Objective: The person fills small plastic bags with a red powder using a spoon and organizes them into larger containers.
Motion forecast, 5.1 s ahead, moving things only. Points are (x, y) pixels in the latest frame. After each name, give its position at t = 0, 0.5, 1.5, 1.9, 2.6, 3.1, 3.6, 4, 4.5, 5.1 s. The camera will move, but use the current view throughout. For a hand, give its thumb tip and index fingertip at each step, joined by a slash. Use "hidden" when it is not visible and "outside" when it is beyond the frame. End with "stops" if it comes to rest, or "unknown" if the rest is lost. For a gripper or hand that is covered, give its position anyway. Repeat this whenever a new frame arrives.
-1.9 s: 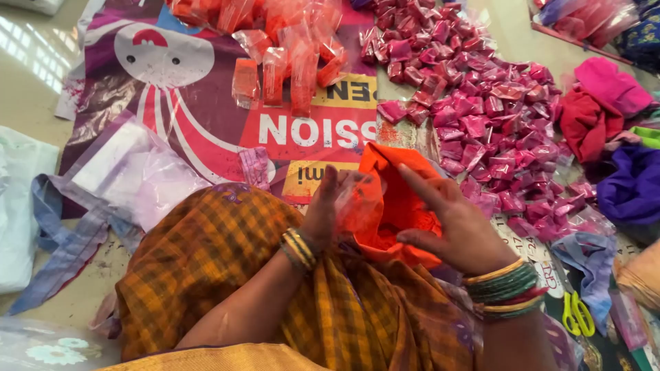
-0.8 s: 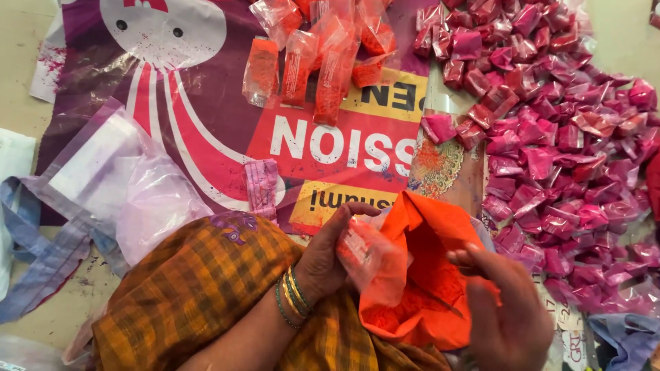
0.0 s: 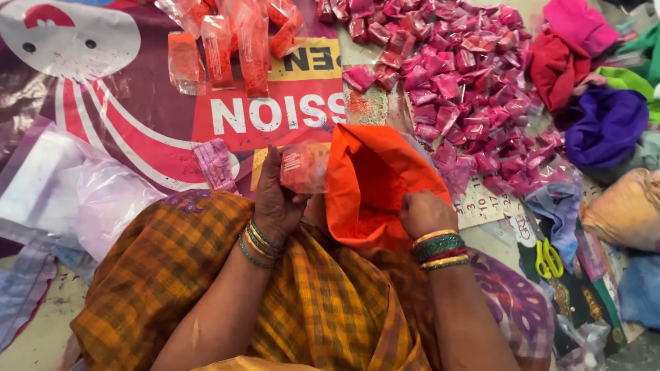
small clear plastic bag of red powder: (304, 168) (309, 173) (338, 174) (344, 173) (347, 178) (342, 166) (332, 166) (379, 208) (287, 158) (228, 106)
small metal spoon: (390, 211) (382, 201) (403, 190) (435, 177) (406, 184) (422, 168) (417, 180) (414, 188) (410, 197) (409, 196)
left hand: (266, 146)/(297, 149) (273, 156)/(307, 156) (295, 167)/(313, 148) (297, 163)/(322, 152) (299, 167)/(322, 157) (301, 164)/(325, 157) (317, 189)/(320, 157) (366, 227)/(367, 196) (284, 137)/(289, 134) (234, 66)/(184, 28)
right hand: (407, 211)/(409, 209) (395, 193)/(404, 193) (442, 190)/(448, 195) (485, 186)/(493, 190) (450, 184)/(458, 190) (447, 202)/(455, 209) (396, 204)/(412, 192) (410, 207)/(407, 201) (439, 199)/(439, 181) (419, 178)/(419, 166)

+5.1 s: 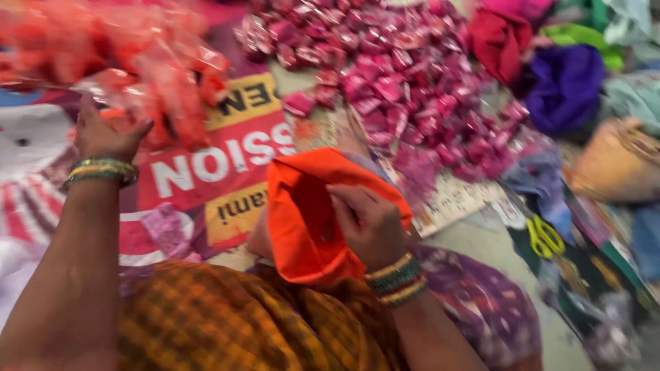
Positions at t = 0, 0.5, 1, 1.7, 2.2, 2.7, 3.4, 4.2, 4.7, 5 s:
small clear plastic bag of red powder: (140, 175) (85, 147) stops
small clear plastic bag: hidden hidden hidden (355, 264) (321, 251) (308, 259) (294, 262) (298, 243) (284, 259) (283, 257)
left hand: (149, 124)/(87, 101) (254, 245)/(256, 217) (223, 226)/(251, 202) (306, 267)/(319, 230) (299, 229)/(286, 242) (302, 240)/(293, 242) (289, 256)/(280, 256) (206, 231)/(236, 199) (247, 278)/(268, 195) (246, 258)/(264, 194)
right hand: (338, 199)/(333, 187) (516, 249)/(516, 247) (483, 231)/(490, 226) (389, 263)/(364, 266) (347, 259)/(338, 248) (318, 263)/(292, 251) (319, 291)/(305, 244) (304, 309)/(288, 250) (320, 317)/(285, 276) (300, 311)/(270, 245)

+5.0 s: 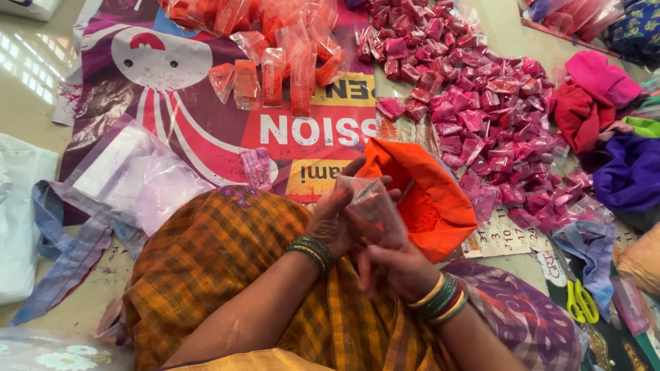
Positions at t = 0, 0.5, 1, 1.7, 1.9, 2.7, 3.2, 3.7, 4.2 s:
small clear plastic bag: (371, 209) (359, 207) (342, 204) (338, 198) (335, 200) (333, 201) (335, 198) (340, 196) (336, 179)
small metal spoon: (406, 192) (406, 192) (420, 199) hidden hidden hidden hidden (432, 224) (428, 198)
left hand: (346, 197)/(362, 159) (363, 200)/(359, 167) (306, 171)/(331, 179) (305, 167)/(331, 174) (301, 169)/(326, 177) (304, 175)/(334, 184) (304, 172)/(334, 182) (310, 167)/(317, 174) (298, 152)/(330, 159)
right hand: (382, 250)/(361, 197) (367, 249)/(353, 216) (439, 207)/(429, 199) (428, 208)/(422, 199) (427, 211)/(424, 207) (413, 233)/(403, 216) (420, 224)/(419, 209) (436, 224)/(432, 218) (455, 211)/(451, 203)

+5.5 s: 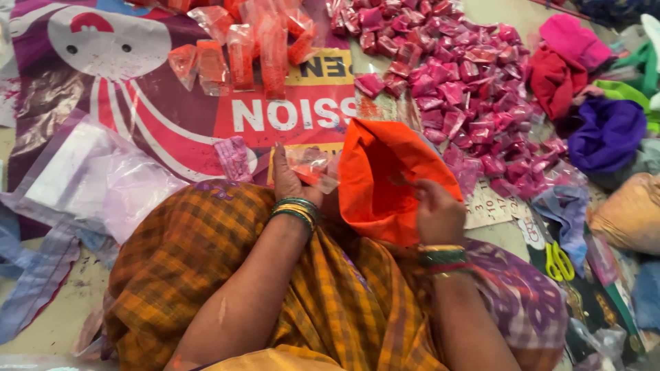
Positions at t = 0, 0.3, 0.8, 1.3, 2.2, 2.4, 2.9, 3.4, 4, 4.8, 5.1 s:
small metal spoon: (404, 181) (403, 185) (401, 191) (398, 189) (355, 185) (320, 185) (400, 182) (394, 188) (387, 195) (392, 188) (405, 182)
left hand: (276, 143)/(295, 146) (275, 148)/(305, 151) (281, 147)/(294, 152) (276, 145)/(299, 150) (278, 145)/(291, 147) (275, 147)/(297, 147) (278, 147)/(298, 150) (282, 146)/(296, 151) (278, 146)/(305, 149) (278, 144)/(281, 152) (277, 145)/(282, 151)
right hand: (424, 190)/(420, 179) (406, 189)/(402, 177) (406, 188)/(405, 181) (409, 190)/(406, 183) (376, 194)/(368, 185) (345, 212)/(334, 190) (412, 186)/(410, 176) (405, 190)/(405, 181) (401, 194)/(396, 188) (405, 193)/(400, 184) (433, 199)/(428, 190)

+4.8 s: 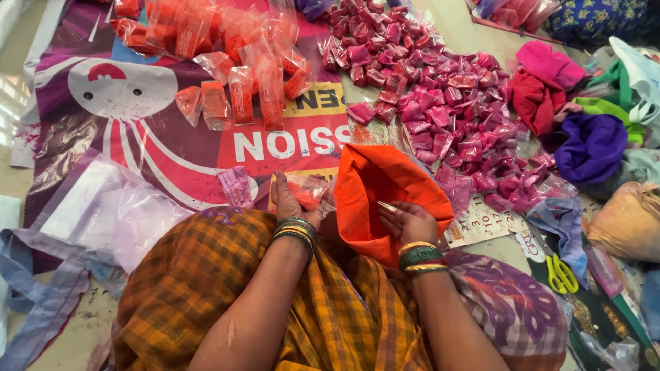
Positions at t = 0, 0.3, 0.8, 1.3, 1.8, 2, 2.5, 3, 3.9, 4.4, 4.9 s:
small metal spoon: (387, 207) (396, 200) (349, 205) (359, 191) (379, 198) (385, 200) (397, 205) (375, 201) (388, 219) hidden hidden
left hand: (275, 171)/(280, 179) (275, 172)/(281, 179) (271, 179)/(302, 175) (273, 183)/(315, 179) (280, 183)/(327, 180) (283, 182)/(326, 177) (281, 180)/(323, 175) (277, 182)/(313, 173) (278, 189)/(318, 178) (280, 190)/(320, 176) (278, 195)/(324, 184)
right hand: (399, 211)/(394, 203) (423, 213)/(418, 206) (381, 211)/(371, 203) (381, 217)/(370, 201) (384, 210)/(383, 196) (384, 207)/(382, 198) (422, 216)/(417, 209) (407, 208)/(397, 201) (403, 221)/(397, 210) (398, 243)/(394, 236) (333, 191)/(320, 175)

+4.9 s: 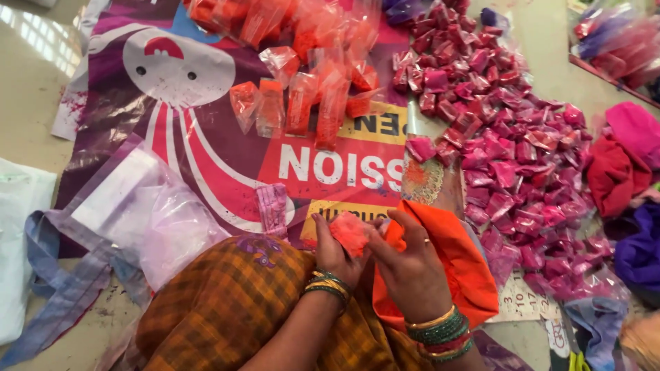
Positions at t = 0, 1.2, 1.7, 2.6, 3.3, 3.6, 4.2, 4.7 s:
small clear plastic bag: (351, 233) (399, 221) (392, 243) (389, 207) (389, 212) (394, 228) (397, 232) (385, 222)
small metal spoon: hidden hidden hidden hidden (422, 271) (444, 265) (455, 261) (436, 282)
left hand: (310, 217)/(362, 216) (366, 226)/(366, 227) (355, 220)/(355, 223) (361, 215)/(368, 199) (364, 226)/(362, 206) (371, 237)/(372, 212) (380, 243)/(381, 216) (362, 237)/(367, 212)
right hand: (382, 255)/(372, 235) (420, 233)/(424, 219) (411, 254)/(407, 228) (407, 297)/(423, 294) (441, 265)/(446, 269) (485, 270)/(486, 271) (481, 271)/(481, 277) (460, 278)/(470, 283)

